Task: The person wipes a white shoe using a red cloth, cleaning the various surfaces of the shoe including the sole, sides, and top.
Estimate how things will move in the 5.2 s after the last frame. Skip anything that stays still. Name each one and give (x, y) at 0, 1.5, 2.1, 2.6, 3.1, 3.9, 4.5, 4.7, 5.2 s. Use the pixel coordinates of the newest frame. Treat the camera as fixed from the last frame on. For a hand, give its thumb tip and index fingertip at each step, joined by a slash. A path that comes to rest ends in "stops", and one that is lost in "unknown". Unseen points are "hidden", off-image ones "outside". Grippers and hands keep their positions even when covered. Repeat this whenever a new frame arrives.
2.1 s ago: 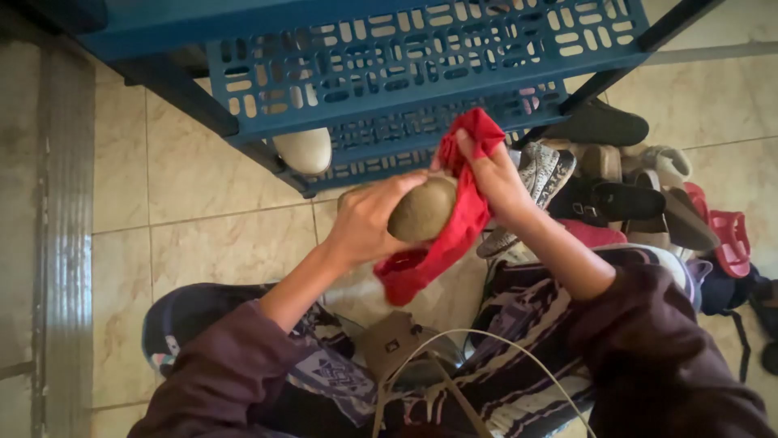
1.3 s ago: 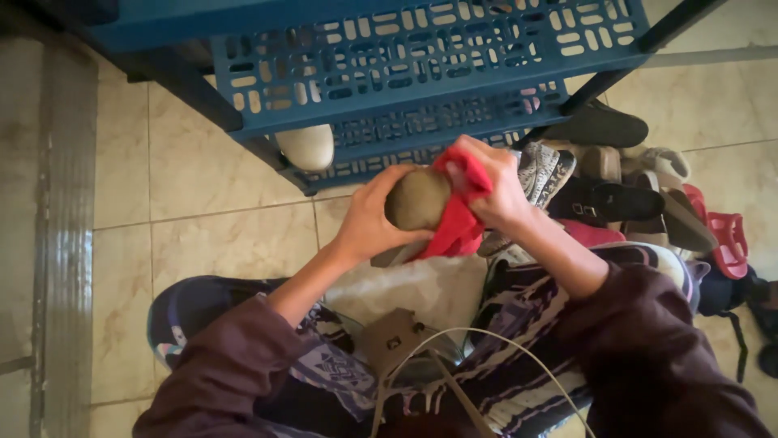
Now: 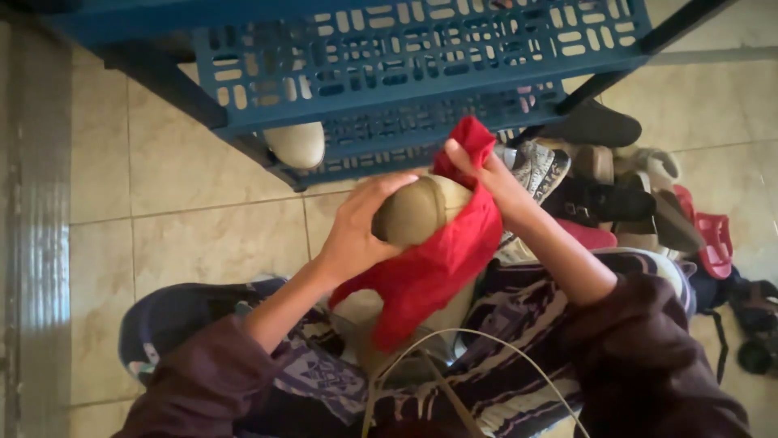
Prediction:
white loafer shoe with tan sole: (419, 213) (404, 220) (404, 201) (398, 198) (409, 212) (414, 212) (412, 218) (411, 201) (409, 210)
red cloth: (447, 249) (465, 237) (448, 229) (434, 215) (427, 224) (425, 220) (420, 221) (447, 210) (445, 209)
left hand: (418, 237)/(413, 177) (398, 237)/(385, 190) (389, 212)/(380, 177) (383, 207)/(376, 174) (391, 213)/(393, 179) (394, 214)/(388, 178) (386, 211)/(389, 180) (385, 206)/(390, 176) (382, 221)/(383, 187)
right hand: (454, 144)/(445, 146) (462, 169)/(486, 155) (408, 304)/(388, 292) (411, 297)/(398, 267) (413, 228)/(411, 199) (400, 232)/(386, 215) (408, 232)/(401, 218) (411, 255)/(398, 246) (410, 270)/(391, 257)

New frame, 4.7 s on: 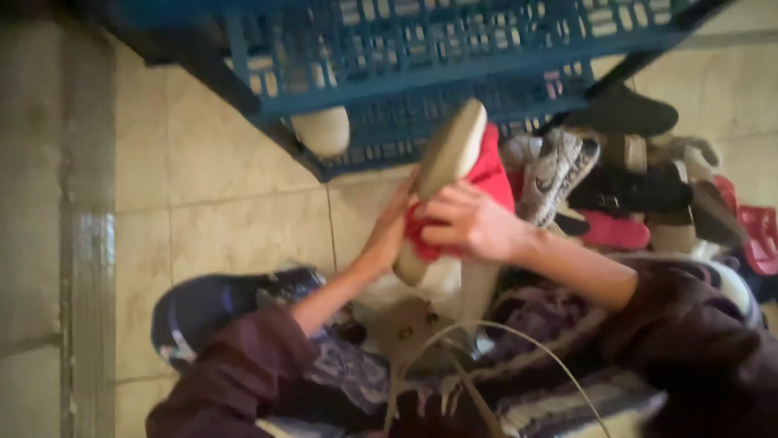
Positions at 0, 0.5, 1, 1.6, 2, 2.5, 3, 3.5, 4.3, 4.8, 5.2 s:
white loafer shoe with tan sole: (440, 189) (438, 197) (426, 194) (434, 192) (431, 220) (443, 197) (449, 194) (419, 232) (431, 207) (424, 226) (432, 230)
red cloth: (477, 195) (474, 195) (469, 197) (434, 234) (460, 208) (471, 216) (477, 209) (443, 199) (473, 185) (454, 177) (465, 225)
left hand: (414, 192)/(420, 164) (410, 207)/(412, 175) (430, 240)/(422, 185) (415, 186)/(422, 158) (417, 176)/(428, 160) (436, 202)/(427, 165) (437, 212)/(431, 163) (429, 190)/(422, 168) (418, 192)/(412, 148) (425, 191)/(419, 158) (430, 202)/(429, 172)
right hand: (439, 239)/(427, 230) (438, 256)/(420, 241) (433, 249)/(414, 227) (419, 241)/(447, 173) (443, 176)/(460, 109) (472, 145)/(495, 91) (502, 137)/(486, 94) (426, 171)/(421, 130) (478, 123)/(468, 114) (449, 180)/(442, 163) (470, 145)/(464, 130)

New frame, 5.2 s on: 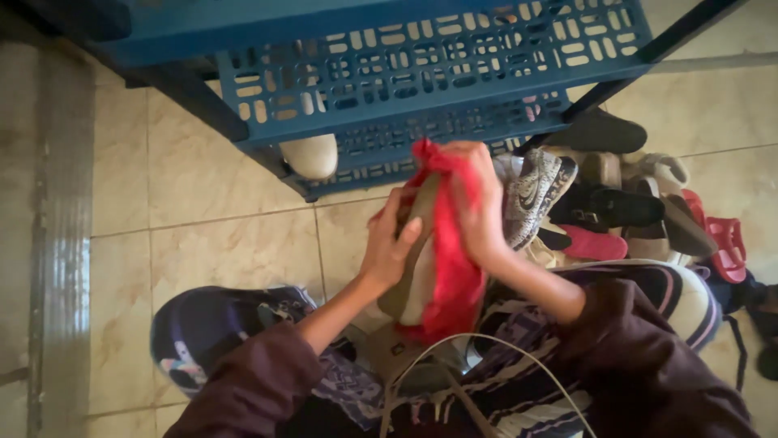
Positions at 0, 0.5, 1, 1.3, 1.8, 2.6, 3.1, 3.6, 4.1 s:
white loafer shoe with tan sole: (421, 249) (414, 246) (442, 240) (418, 263) (437, 232) (453, 215) (426, 239) (419, 235) (410, 254)
red cloth: (452, 243) (440, 222) (486, 259) (444, 215) (469, 220) (468, 249) (453, 210) (451, 176) (449, 189)
left hand: (419, 222)/(416, 191) (418, 221)/(408, 174) (410, 233)/(433, 188) (428, 221)/(428, 183) (442, 238)/(428, 187) (423, 233)/(419, 173) (425, 212)/(446, 210) (406, 191)/(428, 193) (405, 207)/(420, 191)
right hand: (455, 166)/(449, 152) (437, 197)/(438, 158) (478, 160)/(472, 156) (424, 222)/(428, 193) (470, 170)/(466, 174) (463, 239)/(462, 166) (422, 272)/(400, 239) (443, 186)/(431, 158) (408, 235)/(402, 204)

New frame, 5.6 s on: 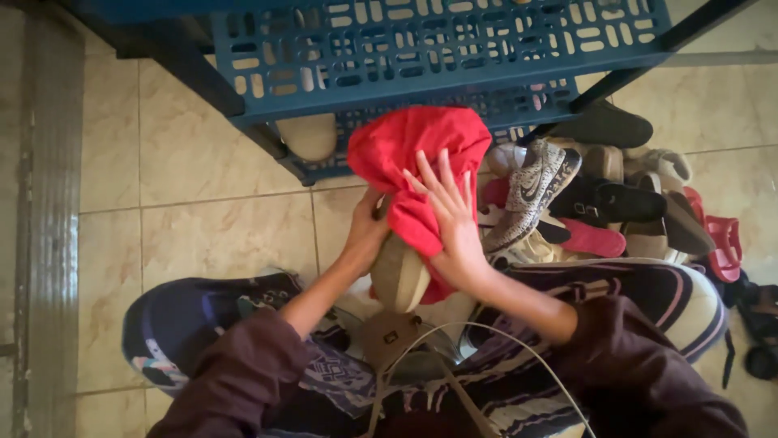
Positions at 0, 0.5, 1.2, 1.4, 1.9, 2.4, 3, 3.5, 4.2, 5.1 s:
white loafer shoe with tan sole: (402, 249) (419, 231) (396, 238) (394, 284) (419, 231) (405, 262) (416, 231) (404, 254) (393, 268) (438, 215)
red cloth: (419, 170) (475, 179) (422, 178) (414, 176) (452, 168) (425, 188) (467, 198) (433, 186) (415, 189) (467, 252)
left hand: (406, 206)/(397, 176) (423, 224)/(411, 176) (398, 186)/(390, 165) (407, 203)/(403, 171) (416, 188)/(409, 177) (404, 192)/(398, 168) (416, 222)/(401, 186) (419, 220)/(400, 187) (394, 196)/(391, 184) (412, 213)/(408, 168)
right hand: (418, 236)/(403, 171) (486, 145)/(486, 133) (435, 188)/(441, 152) (378, 250)/(377, 194) (459, 163)/(460, 141) (397, 224)/(416, 156) (475, 164)/(478, 159) (417, 216)/(431, 162) (411, 212)/(429, 164) (466, 176)/(444, 166)

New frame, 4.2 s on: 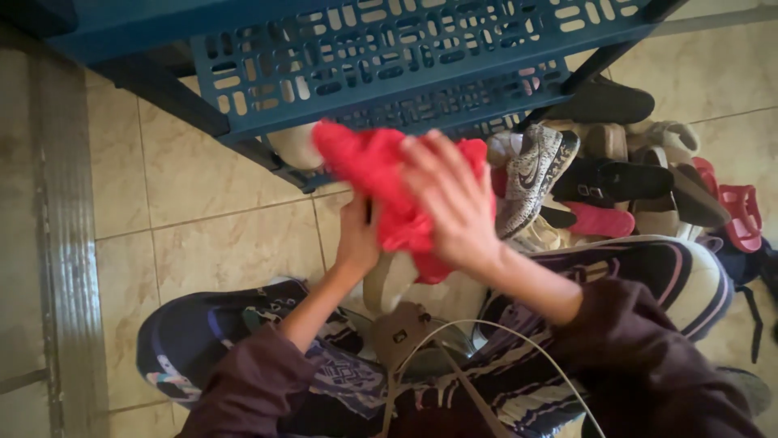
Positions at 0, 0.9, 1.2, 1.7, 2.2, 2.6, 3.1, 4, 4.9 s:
white loafer shoe with tan sole: (391, 268) (429, 212) (432, 189) (420, 224) (430, 236) (434, 211) (410, 229) (405, 207) (478, 149)
red cloth: (399, 189) (467, 245) (455, 235) (442, 187) (444, 163) (456, 145) (414, 168) (438, 141) (440, 131)
left hand: (385, 196)/(383, 184) (401, 212)/(396, 167) (399, 188)/(395, 164) (373, 191)/(420, 184) (395, 206)/(413, 191) (410, 223)/(410, 178) (369, 202)/(394, 190) (376, 200)/(392, 179) (450, 229)/(443, 221)
right hand: (399, 212)/(410, 163) (459, 169)/(436, 161) (463, 161)/(432, 164) (424, 213)/(423, 180) (431, 202)/(420, 174) (475, 145)/(482, 117) (415, 238)/(400, 201) (452, 206)/(449, 150) (454, 183)/(443, 162)

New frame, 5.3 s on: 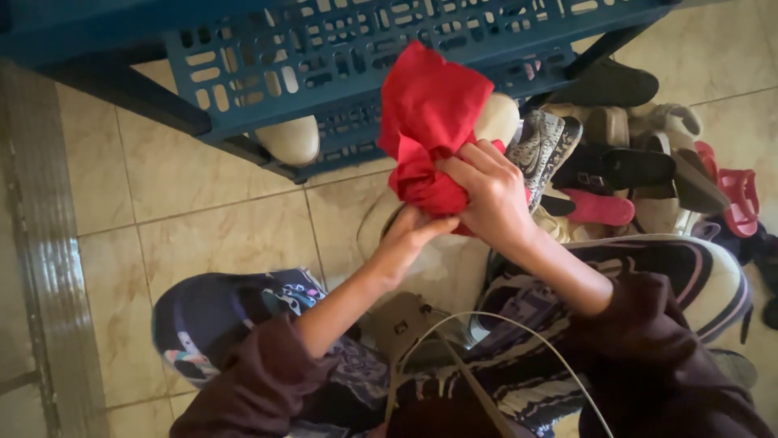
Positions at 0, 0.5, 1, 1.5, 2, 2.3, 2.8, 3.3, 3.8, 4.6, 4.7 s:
white loafer shoe with tan sole: (477, 144) (427, 199) (410, 190) (422, 167) (422, 186) (423, 161) (416, 169) (408, 169) (414, 162) (402, 190) (400, 187)
red cloth: (432, 128) (510, 156) (477, 178) (406, 230) (479, 171) (434, 204) (454, 188) (451, 185) (422, 228) (452, 183) (444, 173)
left hand: (452, 221)/(455, 191) (406, 197)/(415, 188) (388, 198)/(396, 195) (359, 185)/(422, 184) (393, 194)/(444, 180) (368, 185)/(424, 177) (377, 191)/(421, 200) (387, 204)/(419, 179) (376, 206)/(423, 191) (397, 232)/(400, 251) (399, 230)/(402, 250)
right hand: (447, 191)/(440, 164) (547, 134)/(529, 106) (508, 152)/(502, 101) (402, 230)/(385, 208) (492, 129)/(487, 105) (415, 225)/(403, 196) (437, 175)/(447, 165) (439, 142)/(450, 136) (404, 198)/(414, 199) (440, 144)/(457, 155) (413, 174)/(430, 181)

